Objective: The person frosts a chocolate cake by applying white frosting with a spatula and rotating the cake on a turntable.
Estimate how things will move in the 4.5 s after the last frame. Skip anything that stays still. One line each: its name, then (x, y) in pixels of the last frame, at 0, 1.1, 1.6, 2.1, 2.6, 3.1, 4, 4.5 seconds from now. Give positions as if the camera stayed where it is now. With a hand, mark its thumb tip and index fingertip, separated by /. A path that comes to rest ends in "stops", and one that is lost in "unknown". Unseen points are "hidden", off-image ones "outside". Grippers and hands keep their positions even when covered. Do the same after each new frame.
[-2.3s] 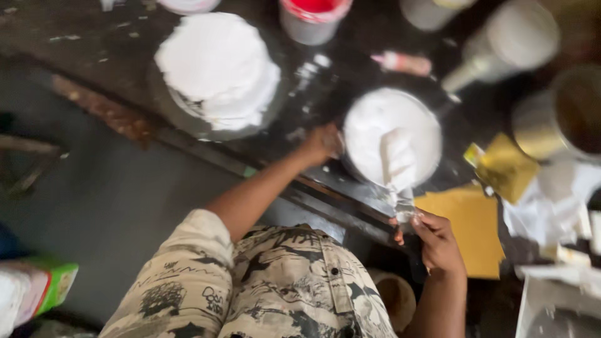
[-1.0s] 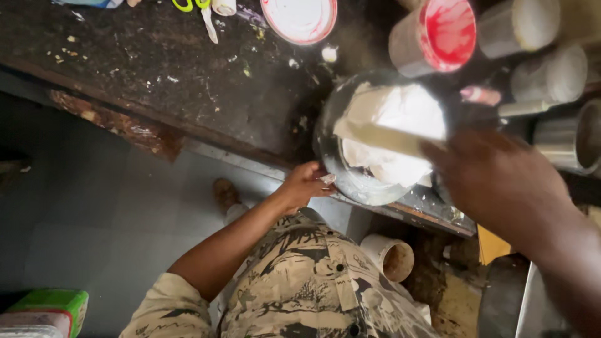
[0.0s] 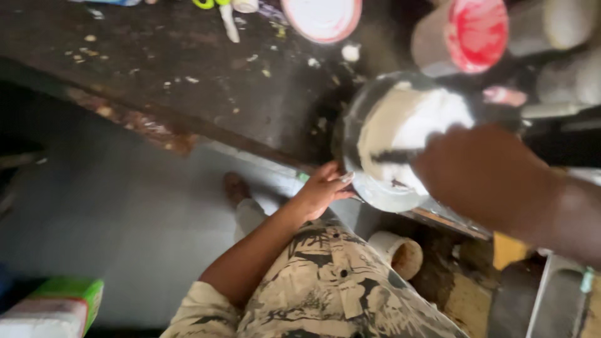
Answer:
white frosted cake on round turntable: (399, 139) (392, 140) (395, 143) (410, 151) (279, 117) stops
metal spatula with black handle: (446, 155) (462, 130) (461, 140) (518, 93) (546, 232) (484, 249) (442, 251) (461, 233)
metal pot of white frosting: hidden hidden hidden (509, 202) (509, 202) (550, 257) (516, 219) (572, 324)
left hand: (350, 176)/(353, 167) (349, 184)/(351, 168) (347, 178)/(350, 169) (339, 186)/(343, 173) (440, 222)/(434, 206) (494, 207)/(510, 203) (403, 173)/(410, 161) (359, 227)/(368, 204)
right hand: (446, 163)/(449, 162) (459, 177)/(459, 138) (470, 150)/(457, 145) (486, 111)/(499, 107) (543, 254)/(546, 245) (490, 255)/(484, 248) (448, 263)/(440, 259) (468, 245)/(456, 240)

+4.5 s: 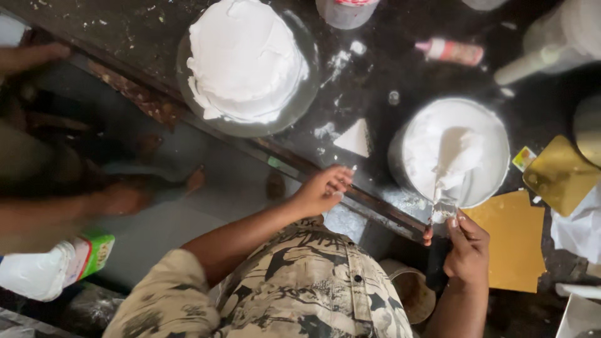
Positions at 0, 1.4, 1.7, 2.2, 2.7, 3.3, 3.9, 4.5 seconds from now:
white frosted cake on round turntable: (247, 64) (247, 64) (247, 64) (247, 64) (292, 73) (363, 87) (344, 86) (336, 80)
metal spatula with black handle: (445, 207) (473, 166) (480, 169) (469, 164) (448, 158) (410, 127) (393, 99) (357, 55)
left hand: (340, 196)/(350, 173) (387, 202)/(398, 162) (379, 201)/(387, 166) (376, 194)/(371, 157) (223, 95)/(231, 96) (315, 143)/(323, 140) (293, 126)/(303, 119) (298, 128)/(308, 128)
right hand: (452, 220)/(440, 215) (479, 184)/(464, 178) (487, 181)/(473, 176) (476, 177)/(460, 172) (456, 179)/(442, 168) (420, 154)/(415, 133) (396, 122)/(378, 106) (362, 103)/(352, 88)

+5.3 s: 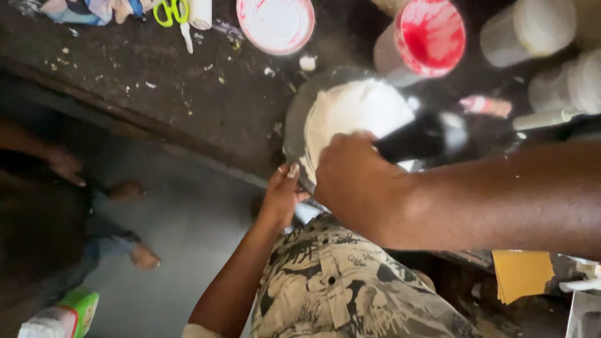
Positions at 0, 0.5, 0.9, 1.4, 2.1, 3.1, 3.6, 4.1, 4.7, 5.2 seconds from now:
white frosted cake on round turntable: (355, 127) (325, 113) (334, 81) (337, 71) (341, 61) (340, 71) (341, 77) (340, 60) (347, 88) (344, 44)
metal spatula with black handle: (371, 152) (384, 90) (394, 86) (378, 94) (373, 104) (379, 93) (375, 90) (380, 105) stops
left hand: (297, 164)/(306, 164) (288, 171)/(290, 161) (293, 176)/(298, 175) (292, 171)/(296, 175) (291, 165)/(299, 165) (288, 168)/(293, 167) (287, 180)/(290, 177) (294, 133)/(300, 130) (285, 119)/(294, 130) (286, 126)/(297, 124)
right hand: (356, 193)/(350, 172) (376, 117)/(361, 105) (381, 123)/(374, 113) (348, 131)/(348, 122) (352, 134)/(352, 126) (365, 124)/(353, 113) (360, 121)/(354, 110) (363, 130)/(355, 118) (369, 128)/(358, 121) (358, 134)/(350, 127)

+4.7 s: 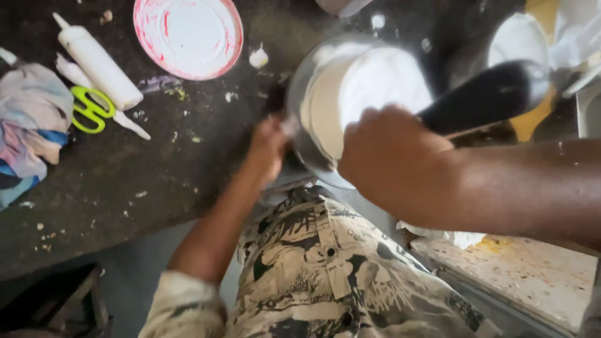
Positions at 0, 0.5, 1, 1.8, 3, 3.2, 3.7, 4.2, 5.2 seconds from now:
white frosted cake on round turntable: (362, 108) (356, 107) (355, 110) (352, 98) (354, 90) (359, 84) (311, 90) (319, 62) (298, 50)
metal spatula with black handle: (413, 124) (449, 150) (443, 188) (443, 188) (412, 177) (454, 163) (439, 111) (432, 151) (495, 178)
left hand: (281, 121)/(293, 121) (294, 143)/(302, 129) (260, 126)/(267, 130) (243, 134)/(297, 125) (235, 87)/(292, 81) (250, 86)/(288, 80) (244, 48)/(238, 49) (337, 168)/(334, 155) (229, 79)/(221, 71)
right hand: (413, 163)/(394, 152) (405, 179)/(391, 168) (410, 180)/(394, 171) (412, 177)/(393, 166) (422, 199)/(374, 161) (401, 159)/(398, 147) (413, 115)/(427, 80) (394, 138)/(401, 107) (447, 177)/(461, 163)

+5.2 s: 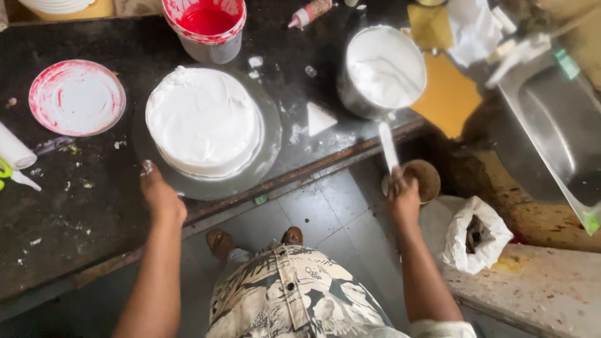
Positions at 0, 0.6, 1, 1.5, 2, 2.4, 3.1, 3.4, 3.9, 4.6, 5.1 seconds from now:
white frosted cake on round turntable: (207, 126) (228, 127) (216, 127) (203, 144) (206, 138) (214, 134) (214, 131) (214, 132) (213, 131) stops
metal spatula with black handle: (393, 164) (276, 77) stops
white triangular scraper: (319, 119) (324, 110) (305, 121) (266, 112) (256, 161) (263, 158) (265, 164) (262, 165) stops
left hand: (149, 164)/(152, 161) (151, 140)/(156, 135) (141, 133)/(150, 128) (124, 136)/(125, 142) (153, 209)/(150, 203) (190, 208)/(184, 203) (201, 197)/(198, 194) (211, 206)/(213, 204) (252, 221)/(260, 223) (250, 229)/(247, 220) (196, 207)/(200, 204)
right hand: (392, 182)/(396, 164) (323, 124)/(348, 109) (315, 128)/(323, 122) (291, 124)/(286, 116) (277, 175)/(270, 163) (280, 179)/(272, 162) (278, 186)/(272, 179) (277, 190)/(268, 171) stops

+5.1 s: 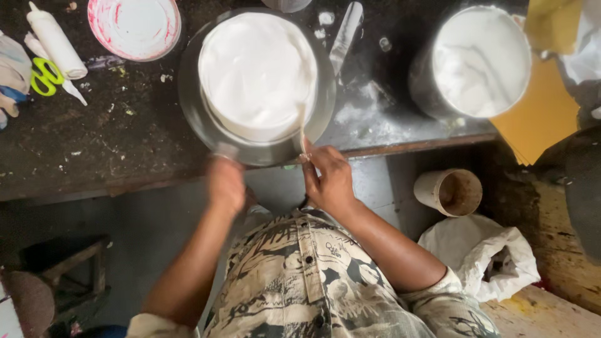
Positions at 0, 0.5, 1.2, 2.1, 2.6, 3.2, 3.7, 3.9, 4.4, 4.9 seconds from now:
white triangular scraper: (302, 131) (305, 134) (321, 158) (351, 90) (318, 108) (315, 119) (317, 129) (309, 154) (462, 112) (342, 95)
left hand: (225, 152)/(229, 150) (265, 175)/(265, 173) (257, 180)/(253, 165) (179, 47)/(178, 51) (268, 185)/(274, 179) (242, 157)/(256, 155) (285, 204)/(287, 191) (228, 165)/(225, 155) (198, 132)/(205, 129) (189, 49)/(196, 47)
right hand: (306, 161)/(304, 141) (309, 162)/(306, 148) (340, 180)/(335, 168) (363, 120)/(364, 108) (330, 137)/(326, 119) (325, 144)/(323, 126) (326, 155)/(324, 138) (333, 176)/(328, 159) (465, 137)/(466, 124) (358, 124)/(357, 107)

